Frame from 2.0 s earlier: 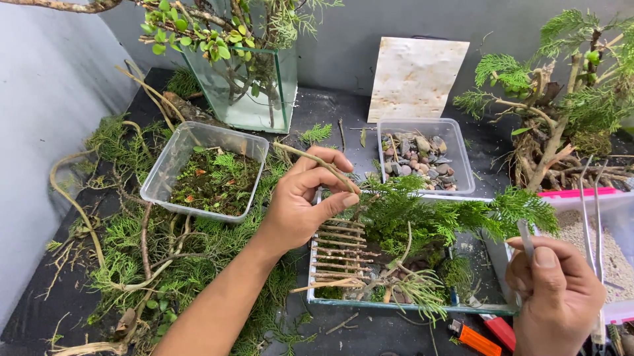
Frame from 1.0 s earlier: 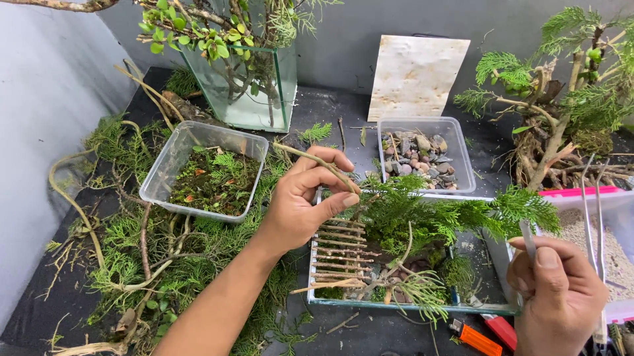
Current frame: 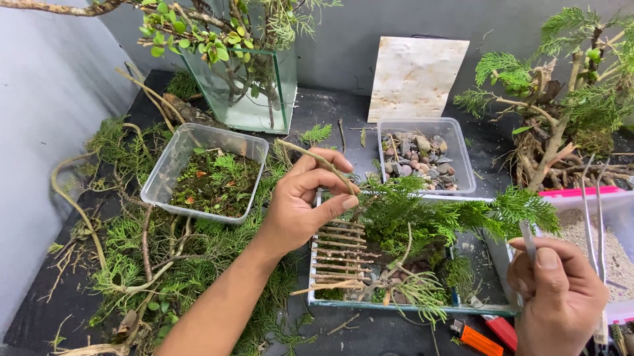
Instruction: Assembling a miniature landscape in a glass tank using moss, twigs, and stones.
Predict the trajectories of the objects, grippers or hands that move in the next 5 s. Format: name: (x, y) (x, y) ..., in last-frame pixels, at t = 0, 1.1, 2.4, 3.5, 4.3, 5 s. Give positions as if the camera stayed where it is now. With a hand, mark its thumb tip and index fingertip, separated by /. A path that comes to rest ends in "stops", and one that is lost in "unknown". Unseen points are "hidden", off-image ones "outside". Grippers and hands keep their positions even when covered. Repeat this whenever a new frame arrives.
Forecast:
thin gray metal blade: (528, 240) (529, 242) (528, 240) (510, 223) (392, 174) (371, 192)
right hand: (543, 249)/(521, 243) (543, 248)/(520, 242) (542, 248)/(520, 242) (533, 235)/(520, 224) (422, 172)/(408, 169) (389, 187)/(396, 191)

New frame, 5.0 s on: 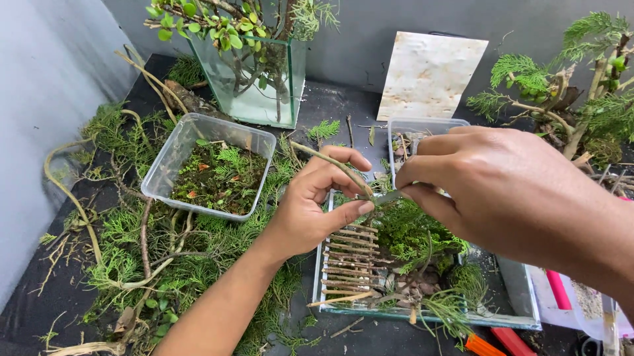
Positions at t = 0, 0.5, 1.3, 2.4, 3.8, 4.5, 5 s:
thin gray metal blade: (390, 197) (388, 196) (399, 178) (574, 174) (563, 238) stops
left hand: (370, 206)/(360, 198) (369, 206)/(365, 198) (370, 206)/(368, 198) (368, 205)/(365, 196) (369, 204)/(364, 197) (366, 204)/(363, 196) (345, 193)/(355, 173)
right hand: (410, 193)/(416, 197) (404, 191)/(403, 192) (413, 181)/(409, 174) (575, 202)/(572, 196) (546, 261)/(523, 246) (542, 258)/(520, 243) (547, 256)/(521, 243)

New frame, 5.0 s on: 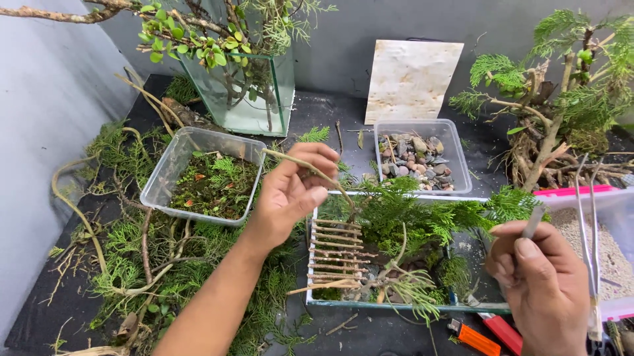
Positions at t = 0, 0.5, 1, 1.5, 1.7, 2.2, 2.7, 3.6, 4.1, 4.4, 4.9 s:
thin gray metal blade: (532, 223) (550, 230) outside outside outside outside (389, 353) (307, 347) (332, 355) outside outside
short forked twig: (342, 324) (342, 324) (342, 324) (342, 324) (342, 324) (342, 324) (342, 324) (342, 324) (351, 350) outside outside
left hand: (323, 191)/(332, 172) (242, 153)/(220, 119) outside outside outside outside outside (317, 352)/(321, 347) outside/(338, 347) outside outside
right hand: (520, 242)/(497, 232) (539, 252)/(515, 241) outside outside outside outside/(467, 351) outside/(441, 335) (350, 345)/(348, 323) (359, 353)/(366, 352) outside outside

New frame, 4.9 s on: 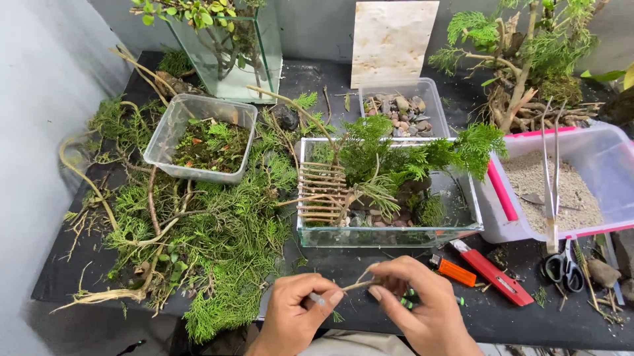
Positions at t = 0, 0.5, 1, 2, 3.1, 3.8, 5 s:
thin gray metal blade: (316, 299) (319, 308) (309, 300) (364, 308) (334, 285) (336, 294) (221, 143)
short forked twig: (357, 285) (370, 295) (352, 288) (423, 333) (405, 303) (405, 347) (272, 109)
left hand: (341, 292)/(338, 302) (349, 302)/(348, 302) (344, 294)/(345, 283) (401, 323)/(398, 317) (382, 297)/(372, 296) (376, 317)/(379, 322) (285, 139)/(278, 130)
right hand: (373, 289)/(371, 273) (377, 289)/(374, 281) (351, 294)/(355, 292) (572, 272)/(464, 245) (382, 310)/(380, 298) (404, 305)/(390, 294) (344, 95)/(335, 76)

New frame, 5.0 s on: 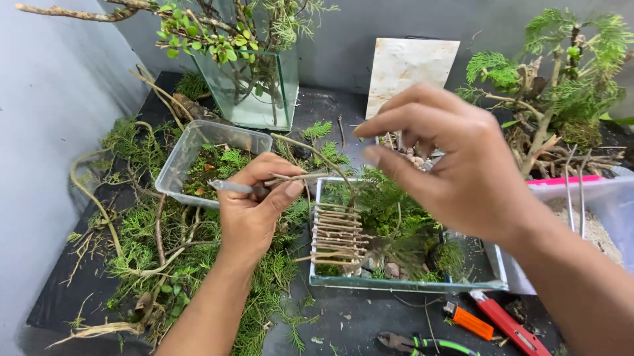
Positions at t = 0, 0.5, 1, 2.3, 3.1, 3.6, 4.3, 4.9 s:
thin gray metal blade: (236, 188) (255, 188) (266, 194) (281, 198) (282, 235) (299, 254) (282, 199) (300, 197)
short forked twig: (297, 178) (302, 179) (312, 183) (314, 188) (330, 201) (349, 210) (395, 203) (379, 203)
left hand: (301, 185)/(295, 176) (308, 185)/(303, 174) (314, 189)/(312, 179) (319, 191)/(314, 191) (324, 207)/(322, 198) (334, 214)/(342, 212) (322, 194)/(315, 169) (336, 197)/(306, 204)
right hand: (368, 152)/(360, 132) (353, 161)/(342, 152) (356, 172)/(345, 165) (377, 159)/(362, 154) (370, 185)/(366, 171) (360, 220)/(353, 201) (415, 211)/(416, 205) (400, 209)/(403, 198)

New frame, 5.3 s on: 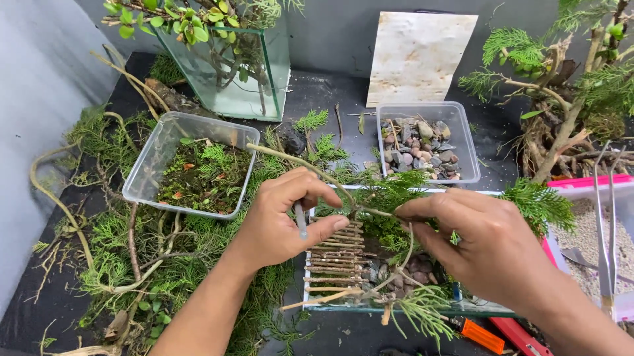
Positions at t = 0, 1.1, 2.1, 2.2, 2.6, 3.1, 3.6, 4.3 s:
thin gray metal blade: (301, 220) (326, 221) (322, 224) (323, 225) (323, 224) (322, 223) (328, 223) (328, 222)
left hand: (345, 221)/(336, 206) (345, 215)/(347, 203) (349, 217)/(348, 209) stops
right hand: (413, 225)/(401, 215) (402, 225)/(397, 214) stops

